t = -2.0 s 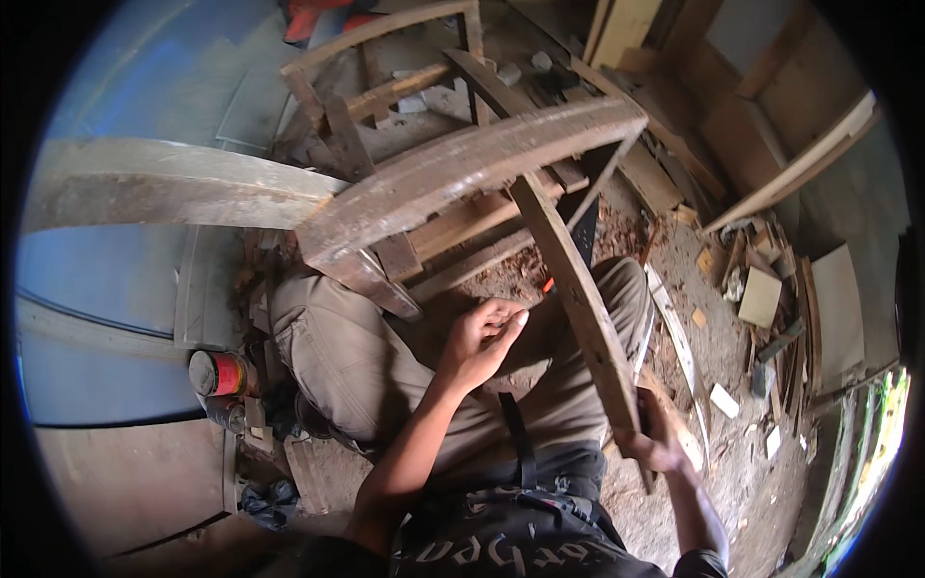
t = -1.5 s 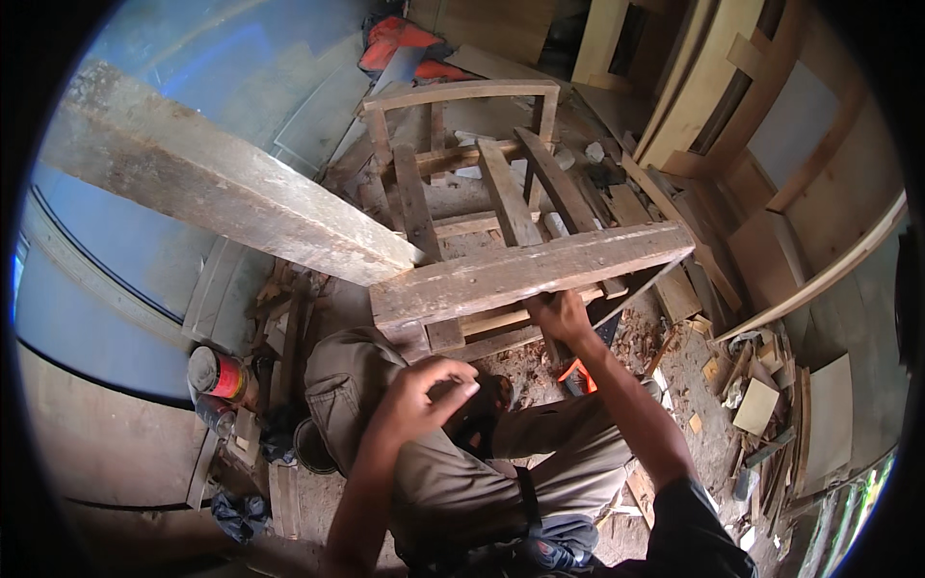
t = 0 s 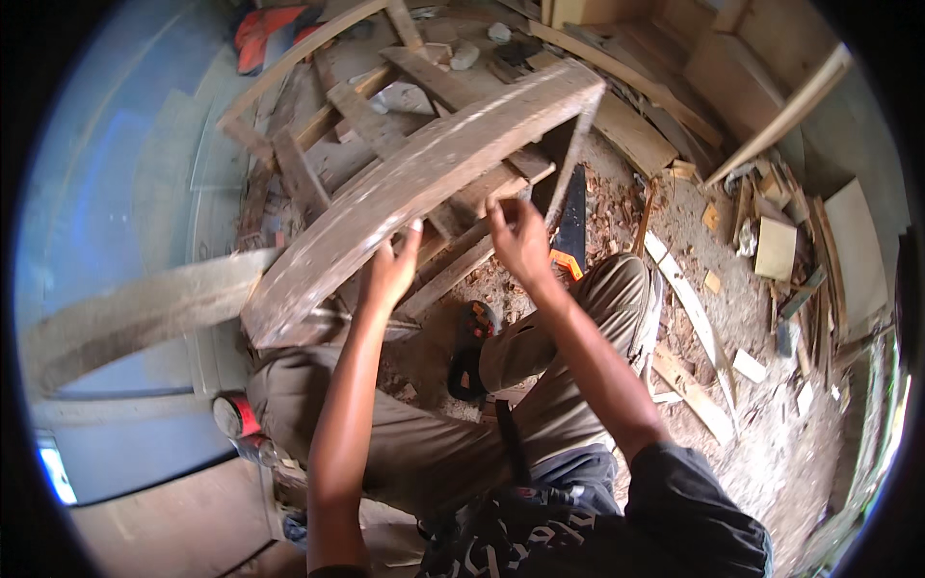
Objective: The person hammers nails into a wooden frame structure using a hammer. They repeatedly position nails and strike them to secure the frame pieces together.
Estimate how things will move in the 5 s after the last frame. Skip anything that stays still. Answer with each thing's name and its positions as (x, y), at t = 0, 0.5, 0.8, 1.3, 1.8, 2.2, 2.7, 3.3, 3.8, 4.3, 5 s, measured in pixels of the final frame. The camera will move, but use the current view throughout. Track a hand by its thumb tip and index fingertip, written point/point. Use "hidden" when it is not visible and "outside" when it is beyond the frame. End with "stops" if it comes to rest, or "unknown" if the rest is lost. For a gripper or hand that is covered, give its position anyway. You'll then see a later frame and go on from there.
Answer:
weathered wooden slat: (393, 150) (405, 149) (414, 149) (410, 154) (403, 155) (406, 149) (401, 151) (405, 151) (440, 165) (442, 190) (442, 190)
left hand: (415, 226)/(398, 221) (409, 184)/(388, 187) (416, 183)/(393, 192) (420, 195)/(398, 192) (425, 192)/(405, 189) (437, 190)/(419, 181) (426, 196)/(412, 184) (433, 192)/(413, 184) (444, 227)/(422, 214) (449, 288)/(448, 279) (291, 559)/(285, 551)
right hand: (488, 201)/(497, 208) (453, 225)/(449, 240) (460, 225)/(457, 245) (470, 216)/(457, 229) (468, 214)/(459, 226) (474, 213)/(466, 223) (468, 215)/(461, 224) (470, 215)/(461, 228) (687, 299)/(675, 296) (640, 299)/(629, 309) (363, 393)/(393, 406)

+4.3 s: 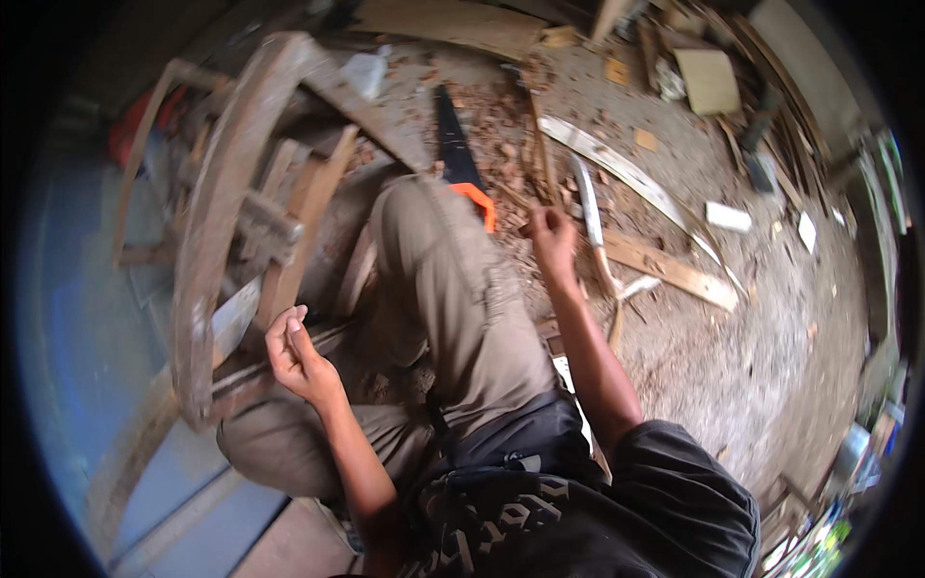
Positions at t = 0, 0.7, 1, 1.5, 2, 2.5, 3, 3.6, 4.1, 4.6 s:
claw hammer with wooden handle: hidden hidden hidden hidden (456, 343) (471, 311) (431, 351) (383, 281) (425, 248) (367, 251)
left hand: (291, 321)/(292, 310) outside/(317, 577) (316, 572)/(309, 568) (380, 437)/(372, 437) (256, 517)/(251, 508) (301, 411)/(301, 401) (309, 392)/(294, 382) (262, 217)/(247, 212) (260, 222)/(249, 222) (257, 221)/(250, 221)
right hand: (534, 205)/(529, 221) (259, 448)/(286, 449) (247, 484)/(266, 482) (232, 491)/(245, 487) (425, 316)/(433, 311) (456, 285)/(462, 292) (411, 344)/(433, 375) (387, 314)/(402, 327) (424, 262)/(404, 280) (366, 270)/(380, 293)

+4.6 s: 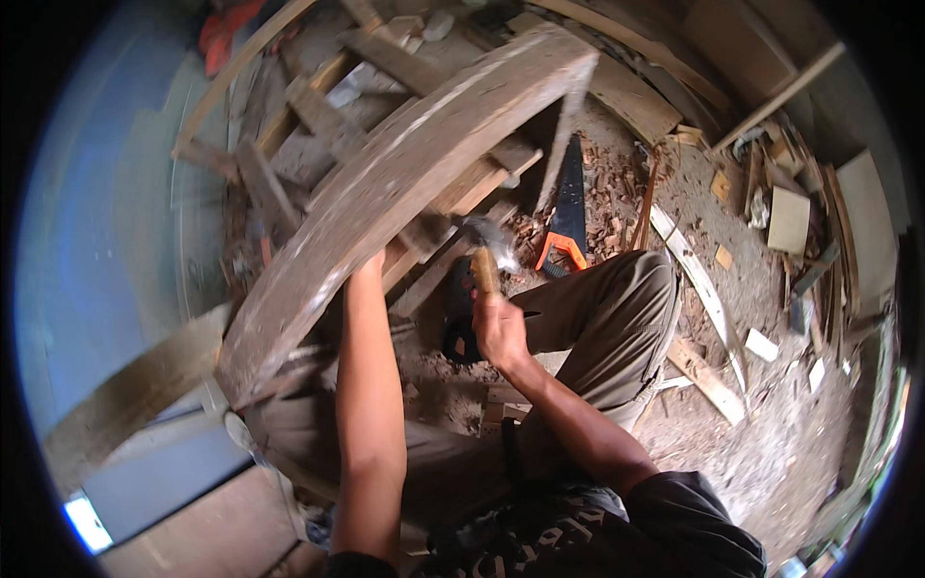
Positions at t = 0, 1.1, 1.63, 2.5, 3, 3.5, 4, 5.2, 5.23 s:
weathered wooden slat: (354, 153) hidden hidden hidden hidden hidden (329, 168) stops
claw hammer with wooden handle: (487, 275) (474, 292) (514, 357) (509, 257) (462, 228) (455, 220) (540, 253) (552, 309) (546, 305)
right hand: (489, 296)/(481, 320) (475, 317)/(491, 319) (482, 339)/(486, 332) (507, 282)/(515, 290) (465, 253)/(480, 254) (469, 241)/(483, 239) (531, 281)/(550, 298) (528, 329)/(528, 331) (520, 328)/(521, 330)

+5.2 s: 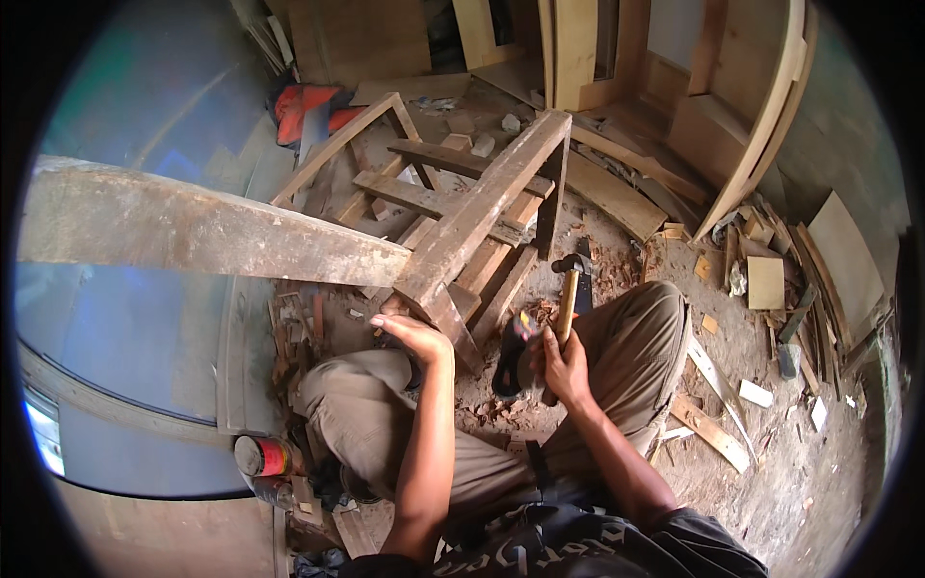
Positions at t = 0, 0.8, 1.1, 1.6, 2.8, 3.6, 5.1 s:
wooden frame with long post: (434, 217) (441, 217) (443, 224) (405, 233) (405, 231) (432, 221) (419, 224)
claw hammer with wooden handle: (565, 312) (472, 286) (486, 285) (529, 253) hidden hidden (354, 162)
left hand: (368, 321)/(386, 291) (192, 269)/(285, 215) (209, 292)/(296, 206) (345, 156)/(359, 124) (256, 236)/(262, 242) (295, 272)/(297, 276) (303, 255)/(309, 263)
right hand: (547, 331)/(546, 340) (427, 330)/(473, 291) (456, 329)/(496, 290) (508, 285)/(535, 262) (530, 289)/(547, 279) (593, 213)/(598, 216) (367, 194)/(384, 218)

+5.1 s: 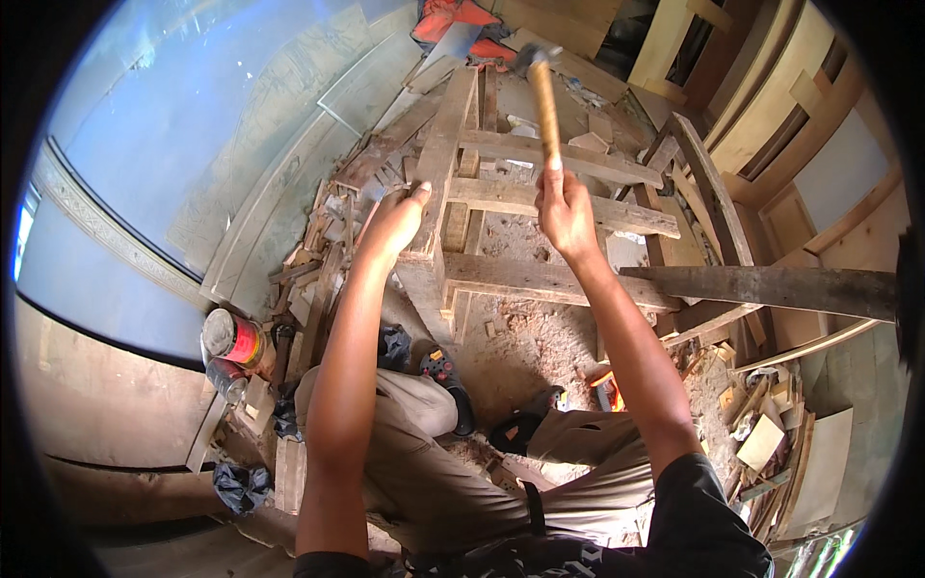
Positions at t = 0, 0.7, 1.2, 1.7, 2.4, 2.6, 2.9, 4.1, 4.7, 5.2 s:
claw hammer with wooden handle: (548, 123) (585, 181) (583, 195) (657, 191) (664, 218) (648, 201) (598, 206) (504, 143) (572, 196) (658, 226)
left hand: (426, 183)/(420, 191) (423, 180)/(410, 187) (424, 180)/(407, 184) (414, 178)/(403, 187) (414, 176)/(414, 190) (404, 178)/(404, 189) (416, 179)/(414, 185) (428, 182)/(420, 187) (493, 183)/(478, 151) (572, 232)/(563, 183)
right hand: (544, 168)/(537, 201) (585, 208)/(577, 241) (586, 220)/(584, 245) (637, 221)/(625, 240) (651, 235)/(659, 243) (644, 214)/(633, 236) (596, 236)/(598, 255) (504, 187)/(509, 215) (579, 221)/(579, 247) (647, 250)/(652, 258)

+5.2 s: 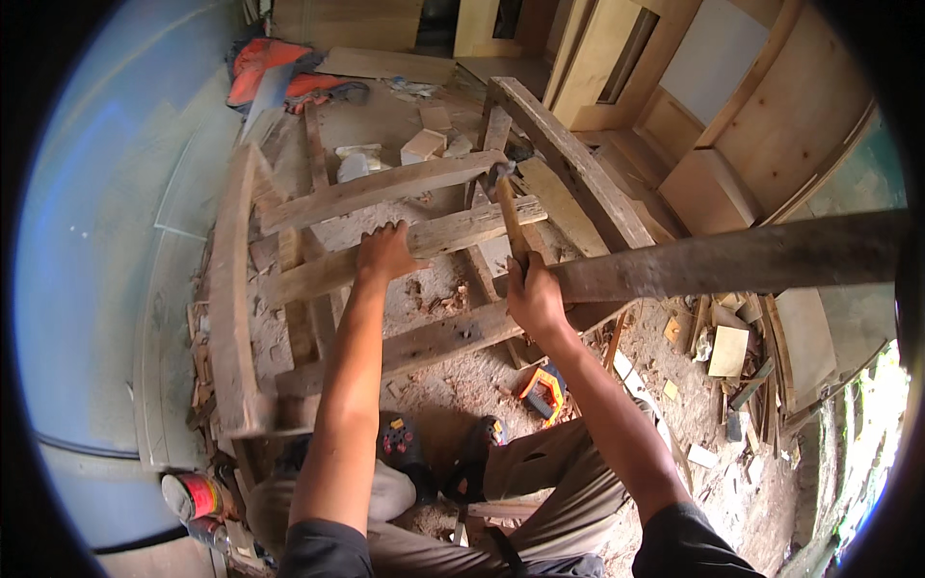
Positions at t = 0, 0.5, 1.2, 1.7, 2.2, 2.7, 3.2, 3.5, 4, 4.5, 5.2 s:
weathered wooden slat: (416, 243) (420, 250) (420, 245) (421, 245) (399, 249) (417, 250) (401, 258) (411, 257) stops
wooden frame with long post: (419, 260) (419, 260) (419, 260) (419, 260) (419, 260) (419, 260) (419, 260) (419, 260) (419, 299) (422, 304) (412, 297)
claw hammer with wooden handle: (512, 224) (506, 228) (517, 197) (510, 239) (525, 271) (504, 353) (481, 240) (458, 274) (330, 325) (324, 310) (321, 326)
left hand: (423, 267)/(394, 216) (435, 266)/(407, 233) (433, 264)/(405, 231) (432, 263)/(407, 232) (438, 241)/(402, 227) (446, 216)/(419, 244) (432, 204)/(431, 227) (277, 142)/(268, 152) (256, 194)/(231, 224) (257, 200)/(236, 229) (256, 206)/(229, 211)
right hand: (508, 260)/(519, 262) (503, 252)/(514, 258) (503, 243)/(516, 246) (509, 262)/(517, 265) (515, 309)/(510, 326) (501, 399)/(504, 396) (479, 258)/(464, 280) (452, 290)/(429, 318) (332, 334)/(314, 335) (321, 316)/(318, 311) (316, 337)/(303, 336)

